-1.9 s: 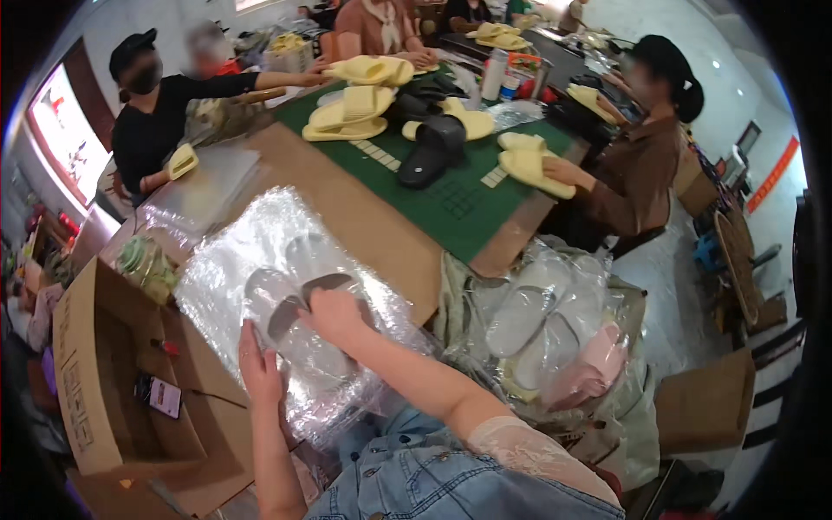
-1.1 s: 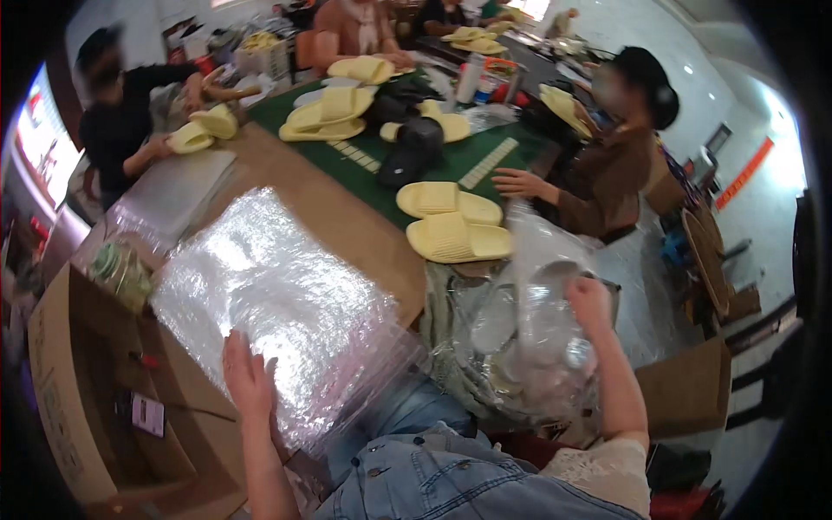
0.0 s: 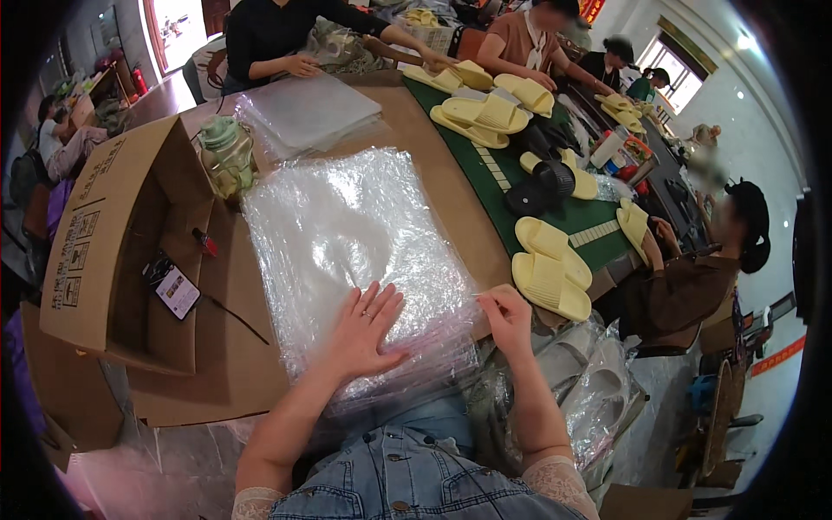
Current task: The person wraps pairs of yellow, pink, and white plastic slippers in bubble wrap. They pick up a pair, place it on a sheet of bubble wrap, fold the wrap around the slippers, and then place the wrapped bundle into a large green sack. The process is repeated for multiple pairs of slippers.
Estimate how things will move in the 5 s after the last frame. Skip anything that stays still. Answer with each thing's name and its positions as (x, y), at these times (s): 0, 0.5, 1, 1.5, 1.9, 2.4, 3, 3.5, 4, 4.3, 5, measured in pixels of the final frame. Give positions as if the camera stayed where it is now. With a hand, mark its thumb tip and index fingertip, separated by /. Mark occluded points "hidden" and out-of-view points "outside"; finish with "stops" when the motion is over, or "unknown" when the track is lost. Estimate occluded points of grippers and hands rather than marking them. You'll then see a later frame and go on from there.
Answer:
left hand: (405, 352)/(399, 297) (378, 311)/(392, 290) (344, 291)/(371, 281) (374, 305)/(375, 283) (370, 322)/(372, 315) (352, 300)/(362, 297) (353, 298)/(356, 291) (353, 297)/(355, 291) (331, 289)/(353, 288) (332, 287)/(357, 290) (340, 290)/(353, 292)
right hand: (483, 299)/(483, 299) (497, 291)/(485, 290) (491, 290)/(486, 284) (462, 308)/(456, 298) (365, 354)/(364, 309) (434, 310)/(431, 302) (388, 293)/(394, 292) (399, 290)/(393, 286) (416, 308)/(431, 287) (450, 307)/(472, 291) (455, 294)/(451, 290)

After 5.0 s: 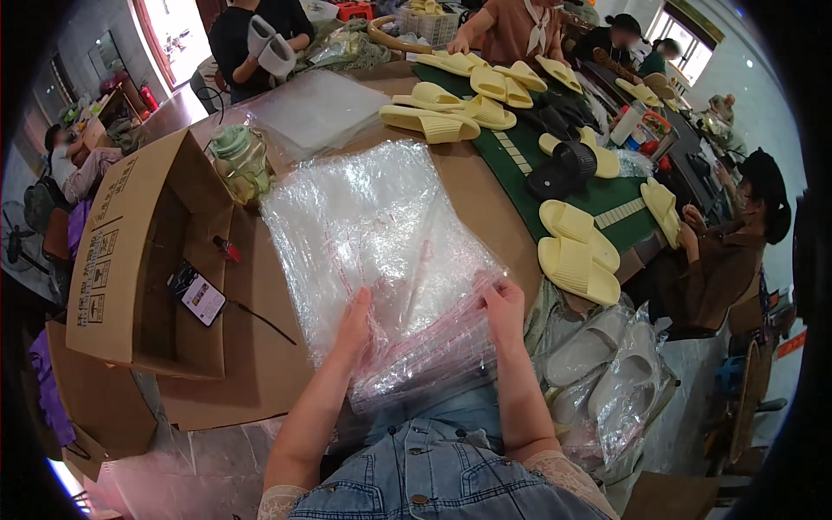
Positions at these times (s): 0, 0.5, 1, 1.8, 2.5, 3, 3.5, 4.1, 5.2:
bunch of clear plastic bags: (374, 257) (373, 255) (374, 257) (366, 255) (373, 256) (354, 237) (345, 240) (325, 214) (380, 262)
left hand: (364, 287)/(379, 287) (361, 289)/(380, 285) (403, 315)/(390, 288) (384, 302)/(392, 321) (401, 315)/(393, 308) (366, 310)/(369, 306) (362, 306)/(365, 306) (338, 303)/(347, 303) (428, 344)/(454, 348)
right hand: (480, 283)/(477, 280) (474, 277)/(467, 273) (439, 281)/(435, 273) (497, 273)/(504, 259) (451, 282)/(450, 284) (417, 299)/(417, 283) (444, 296)/(447, 290) (428, 283)/(415, 268) (464, 236)/(460, 227)

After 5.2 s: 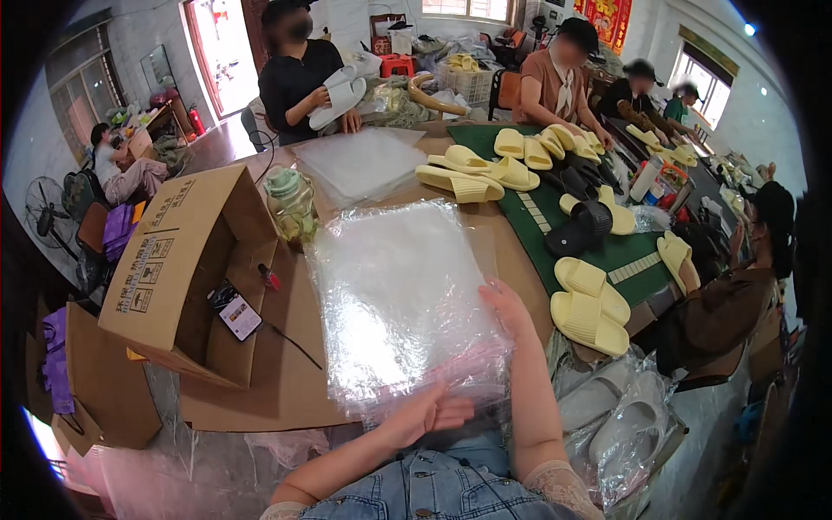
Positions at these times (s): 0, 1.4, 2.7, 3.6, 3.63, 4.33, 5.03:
bunch of clear plastic bags: (406, 305) (406, 302) (368, 284) (397, 289) stops
pair of yellow slippers: (590, 305) (557, 311) (461, 312) (471, 326) (473, 326) (491, 357) (510, 365)
clear plastic bag: hidden hidden hidden hidden hidden (403, 267) (404, 292)
left hand: (442, 380)/(466, 388) (411, 373)/(414, 336) (399, 351)/(396, 327) (343, 392)/(349, 368) (344, 392)/(350, 368) (422, 293)/(419, 285) (414, 356)/(408, 327)
right hand: (482, 287)/(481, 280) (566, 307)/(569, 303) (469, 326)/(469, 310) (474, 332)/(478, 327) (477, 333)/(482, 329) (499, 360)/(506, 357) (511, 371)/(518, 355)

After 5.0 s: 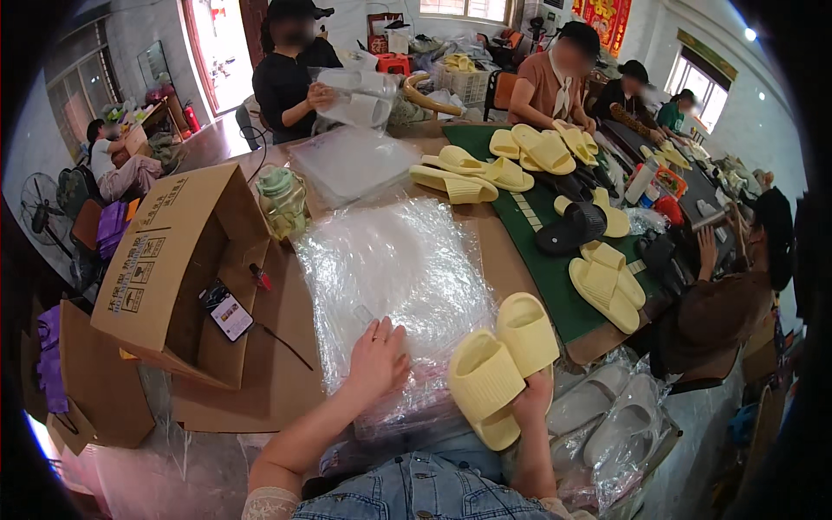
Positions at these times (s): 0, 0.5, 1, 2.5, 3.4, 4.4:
pair of yellow slippers: (503, 368) (466, 398) (431, 331) (425, 292) (462, 341) (610, 419)
clear plastic bag: (397, 292) (401, 295) (419, 308) (428, 275) (455, 317) (608, 418)
left hand: (406, 357)/(400, 328) (407, 344)/(410, 326) (425, 377)/(442, 353) (377, 329)/(364, 296) (357, 321)/(351, 297) (366, 325)/(356, 299)
right hand: (504, 374)/(511, 357) (475, 403)/(477, 393) (437, 334)/(445, 328) (406, 294)/(431, 290) (442, 342)/(451, 341) (604, 428)/(609, 426)

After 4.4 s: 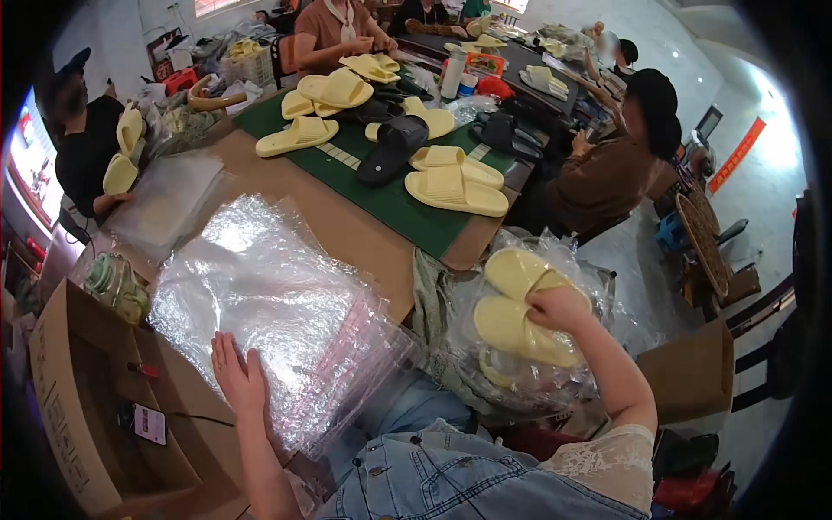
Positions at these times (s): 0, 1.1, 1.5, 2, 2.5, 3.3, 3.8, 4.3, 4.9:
pair of yellow slippers: (530, 308) (475, 320) (464, 323) (471, 323) stops
pair of yellow slippers: (455, 181) (455, 181) (455, 181) (448, 180) (444, 219) (272, 291) (277, 296) (273, 296) (273, 289)
clear plastic bag: (526, 308) (475, 324) (467, 330) (474, 328) stops
clear plastic bag: hidden hidden hidden (263, 306) (256, 298) (260, 303) (258, 303) (259, 289) (276, 303)
left hand: (249, 353)/(227, 334) (252, 356)/(228, 340) (255, 355)/(229, 339) (259, 357)/(225, 338) (270, 337)/(225, 282) (267, 351)/(240, 332) (275, 369)/(250, 350) (276, 387)/(250, 363) (263, 371)/(249, 349)
right hand: (533, 314)/(537, 308) (475, 321)/(480, 317) (456, 337)/(461, 314) (466, 190)/(470, 172) (450, 209)/(451, 205) (269, 288)/(276, 272) (280, 297)/(286, 285) (269, 310)/(276, 295) (453, 314)/(442, 291)

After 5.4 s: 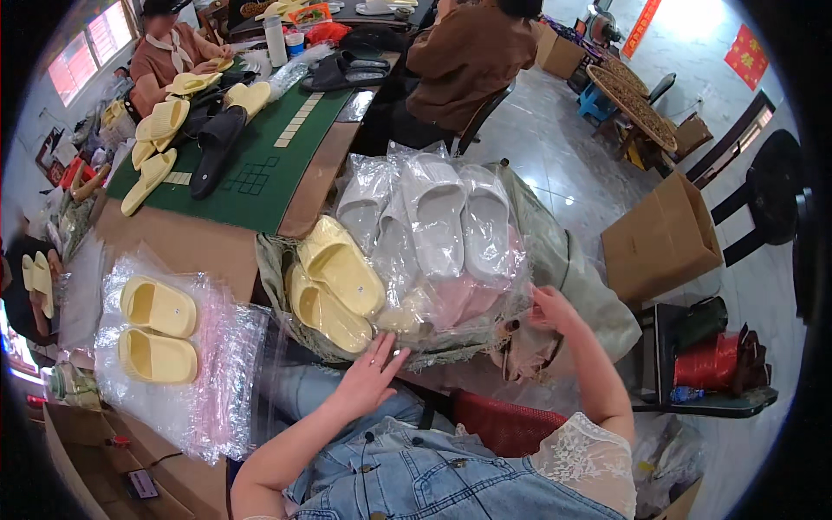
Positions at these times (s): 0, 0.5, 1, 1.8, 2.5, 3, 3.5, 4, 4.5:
large green sack: (442, 279) (450, 284) (447, 283) (434, 281) (417, 278) (409, 282) (409, 288) (399, 270) (377, 262)
left hand: (395, 389)/(407, 351) (405, 365)/(421, 343) (406, 383)/(409, 369) (326, 356)/(329, 352) (314, 360)/(315, 353) (329, 399)/(336, 400) (354, 426)/(337, 445) (323, 403)/(328, 408) (350, 439)/(344, 441)
right hand: (529, 287)/(529, 295) (580, 285)/(578, 294) (530, 260)/(531, 261) (501, 191)/(506, 190) (465, 222)/(463, 221) (344, 187)/(352, 172) (342, 225)/(352, 212) (400, 139)/(396, 135) (448, 118)/(441, 115)

